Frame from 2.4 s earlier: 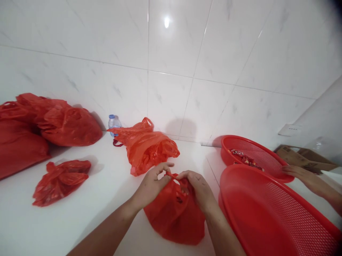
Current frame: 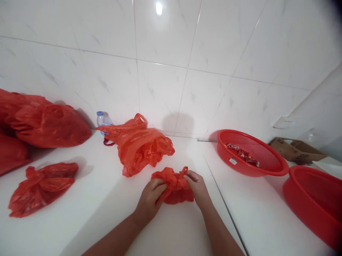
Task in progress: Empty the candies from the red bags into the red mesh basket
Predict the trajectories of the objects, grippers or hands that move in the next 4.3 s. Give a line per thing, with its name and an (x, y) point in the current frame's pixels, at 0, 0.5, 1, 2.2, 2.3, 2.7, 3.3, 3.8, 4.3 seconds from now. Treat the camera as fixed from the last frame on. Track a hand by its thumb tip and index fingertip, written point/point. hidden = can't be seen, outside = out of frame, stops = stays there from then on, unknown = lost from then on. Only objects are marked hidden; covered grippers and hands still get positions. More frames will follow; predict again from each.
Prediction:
small red plastic bag: (173, 186) (166, 185) (172, 186) (118, 194) (93, 183) (69, 185) stops
small red plastic bag: hidden hidden hidden hidden hidden hidden hidden (147, 160) (160, 174)
left hand: (165, 193)/(171, 187) (166, 196)/(169, 201) (150, 188)/(154, 193) (90, 210)/(105, 192) (68, 201)/(73, 183) (123, 199)/(127, 188) (132, 185)/(133, 179) (137, 171)/(130, 156) (140, 159)/(133, 151)
right hand: (183, 175)/(181, 176) (175, 185)/(169, 182) (194, 173)/(192, 172) (174, 184)/(173, 183) (173, 184)/(172, 183) (175, 183)/(171, 183) (149, 179)/(146, 165) (138, 177)/(134, 181) (173, 192)/(169, 193)

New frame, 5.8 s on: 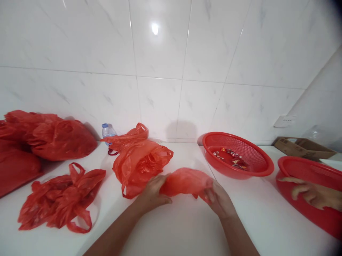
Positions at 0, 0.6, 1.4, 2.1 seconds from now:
small red plastic bag: (186, 183) (174, 181) (177, 180) (172, 187)
left hand: (170, 200)/(170, 183) (171, 182)/(176, 182) (157, 173)/(157, 174) (182, 187)/(179, 174)
right hand: (211, 181)/(207, 188) (184, 192)/(183, 179) (208, 180)/(209, 186) (175, 207)/(173, 217)

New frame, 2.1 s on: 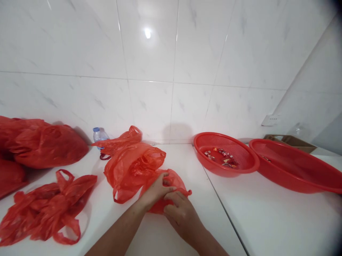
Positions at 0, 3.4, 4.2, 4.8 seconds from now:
small red plastic bag: (165, 189) (172, 204) (166, 193) (165, 193)
red mesh basket: (226, 154) (226, 154) (228, 163) (244, 181)
left hand: (175, 188)/(172, 176) (155, 191)/(153, 187) (151, 187)/(147, 180) (150, 188)/(147, 184)
right hand: (167, 208)/(165, 219) (190, 199)/(181, 193) (228, 192)/(222, 184) (236, 223)/(227, 211)

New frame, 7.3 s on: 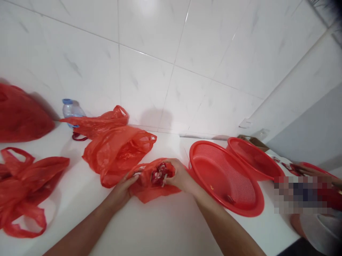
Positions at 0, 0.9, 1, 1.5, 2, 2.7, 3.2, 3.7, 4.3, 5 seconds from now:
small red plastic bag: (153, 182) (159, 179) (159, 179) (160, 179) (160, 178) (159, 177) (159, 177) (159, 177) (157, 179) (165, 184)
handful of wrapped candies: (161, 174) (160, 172) (160, 172) (159, 172) (155, 173) (151, 173) (150, 174) (149, 176) (145, 176) (146, 183)
left hand: (140, 175)/(142, 169) (139, 173)/(142, 167) (138, 173)/(142, 167) (139, 174)/(142, 169) (138, 175)/(142, 169) (137, 173)/(143, 164) (138, 173)/(143, 165) (137, 174)/(142, 165) (137, 174)/(143, 165) (127, 160)/(129, 160)
right hand: (165, 181)/(164, 164) (222, 202)/(223, 199) (220, 198)/(220, 195) (207, 175)/(207, 178) (208, 175)/(210, 179) (187, 161)/(184, 158) (210, 186)/(211, 199) (211, 170)/(209, 168) (180, 177)/(171, 170) (209, 175)/(208, 168)

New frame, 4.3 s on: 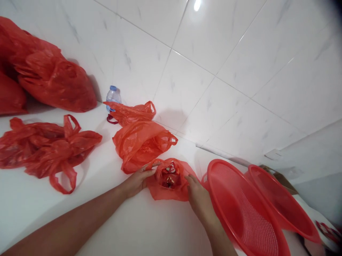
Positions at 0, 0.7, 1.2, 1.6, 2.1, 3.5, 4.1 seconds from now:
small red plastic bag: (170, 181) (193, 195) (202, 214) (183, 220) (180, 233) (172, 222) (169, 212)
left hand: (156, 169)/(161, 162) (154, 153)/(155, 154) (172, 168)/(174, 172) (176, 177)/(180, 181) (177, 202)/(190, 199) (160, 202)/(164, 207) (133, 233)/(142, 223)
right hand: (193, 187)/(184, 177) (235, 199)/(234, 191) (235, 185)/(230, 174) (196, 190)/(195, 174) (178, 189)/(178, 192) (182, 189)/(181, 188) (189, 184)/(190, 179)

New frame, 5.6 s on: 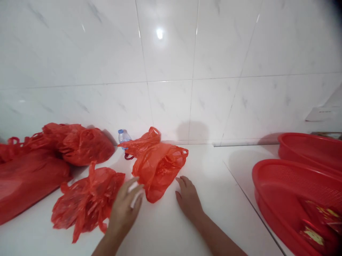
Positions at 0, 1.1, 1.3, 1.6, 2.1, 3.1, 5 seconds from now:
small red plastic bag: hidden (188, 172) (192, 175) (199, 181) (197, 200) (197, 193) (191, 187)
left hand: (140, 194)/(143, 187) (167, 174)/(163, 168) (166, 174)/(164, 170) (165, 173)/(165, 166) (170, 175)/(171, 169) (184, 199)/(186, 196) (178, 201)/(173, 187)
right hand: (181, 192)/(176, 179) (204, 186)/(210, 190) (213, 191)/(220, 195) (228, 191)/(229, 195) (213, 204)/(212, 208) (220, 198)/(210, 196) (210, 197)/(204, 185)

